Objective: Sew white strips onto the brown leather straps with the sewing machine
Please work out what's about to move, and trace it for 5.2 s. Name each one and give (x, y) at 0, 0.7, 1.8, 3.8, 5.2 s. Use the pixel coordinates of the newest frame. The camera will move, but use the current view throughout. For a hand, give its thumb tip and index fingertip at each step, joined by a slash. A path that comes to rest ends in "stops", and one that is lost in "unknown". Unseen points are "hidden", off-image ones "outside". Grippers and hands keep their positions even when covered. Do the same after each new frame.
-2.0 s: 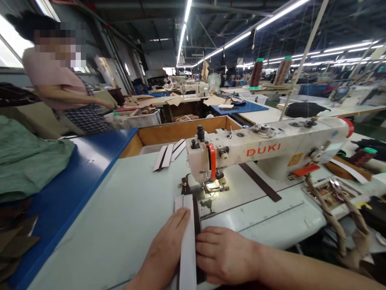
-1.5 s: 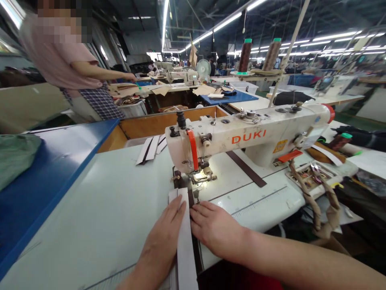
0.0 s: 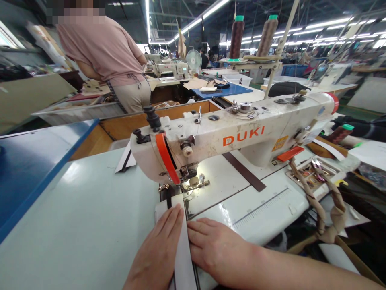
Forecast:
brown leather strap with a white side: (173, 250) (175, 256) (177, 244) (178, 234) (178, 233)
white strip: (183, 251) (185, 254) (186, 240) (188, 232) (188, 231)
left hand: (169, 238)/(186, 213) (170, 231)/(185, 214) (177, 217)/(187, 203) unknown
right hand: (189, 261)/(192, 256) (190, 240)/(190, 239) (185, 225)/(190, 226) (216, 277)/(206, 270) (211, 278)/(209, 276)

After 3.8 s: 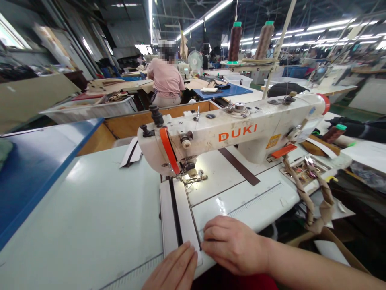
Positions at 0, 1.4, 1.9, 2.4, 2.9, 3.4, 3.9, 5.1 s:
brown leather strap with a white side: (177, 222) (177, 220) (177, 220) (174, 207) (170, 184) (172, 178) (143, 212) hidden
white strip: (186, 220) (186, 219) (186, 218) (183, 205) (180, 184) (179, 182) (154, 209) hidden
right hand: (210, 258)/(202, 252) (206, 258)/(204, 258) (205, 258)/(206, 259) (198, 233)/(202, 236) (188, 199)/(191, 201) (186, 192)/(190, 196) (186, 218)/(187, 222) unknown

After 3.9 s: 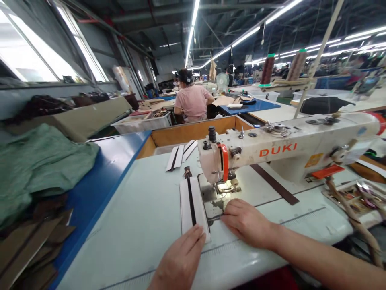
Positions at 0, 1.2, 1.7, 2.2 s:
dark brown leather strap: hidden outside outside (130, 250)
left hand: (197, 250)/(207, 238) (64, 240)/(42, 230) outside (110, 252)/(115, 235)

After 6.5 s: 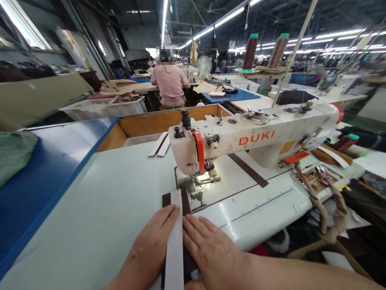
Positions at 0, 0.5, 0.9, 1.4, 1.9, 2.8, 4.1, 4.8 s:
dark brown leather strap: (183, 242) (184, 240) (186, 240) (191, 241) (188, 240) (189, 227) stops
white strip: (175, 243) (175, 245) (176, 246) (183, 243) (191, 237) (192, 227) stops
left hand: (172, 228)/(182, 212) (172, 226)/(183, 208) (173, 225)/(183, 209) (176, 226)/(187, 205) (181, 223)/(194, 205) (183, 221)/(194, 203) stops
right hand: outside/(178, 229) (189, 287)/(185, 244) (196, 265)/(190, 252) (191, 230)/(188, 222) (197, 242)/(196, 234) (196, 245)/(196, 237) (191, 242)/(195, 235) (193, 244)/(195, 235)

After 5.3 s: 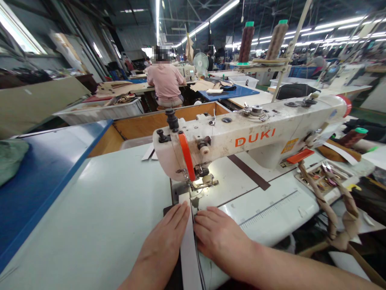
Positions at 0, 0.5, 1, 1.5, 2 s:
dark brown leather strap: (179, 251) (179, 262) (187, 238) (188, 230) (188, 238)
white strip: (189, 246) (189, 256) (196, 234) (197, 227) (198, 234)
left hand: (173, 228)/(190, 212) (181, 228)/(192, 211) (187, 211)/(197, 199) (189, 205)/(196, 196) (190, 206)/(197, 194)
right hand: (193, 240)/(196, 236) (191, 242)/(198, 243) (195, 222)/(202, 225) (195, 217)/(201, 221) (196, 218)/(198, 218)

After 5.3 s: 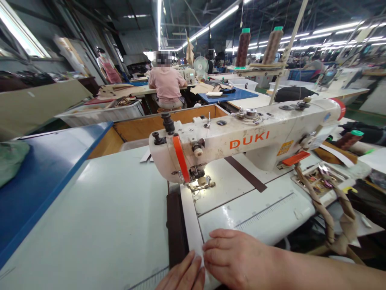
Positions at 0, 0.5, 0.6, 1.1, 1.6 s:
dark brown leather strap: (179, 231) (178, 228) (179, 225) (175, 200) (178, 191)
white strip: (192, 226) (192, 224) (192, 222) (188, 199) (188, 190)
right hand: (212, 278)/(211, 274) (211, 275)/(208, 271) (210, 269)/(207, 266) (200, 222)/(198, 223) (195, 200)/(195, 201)

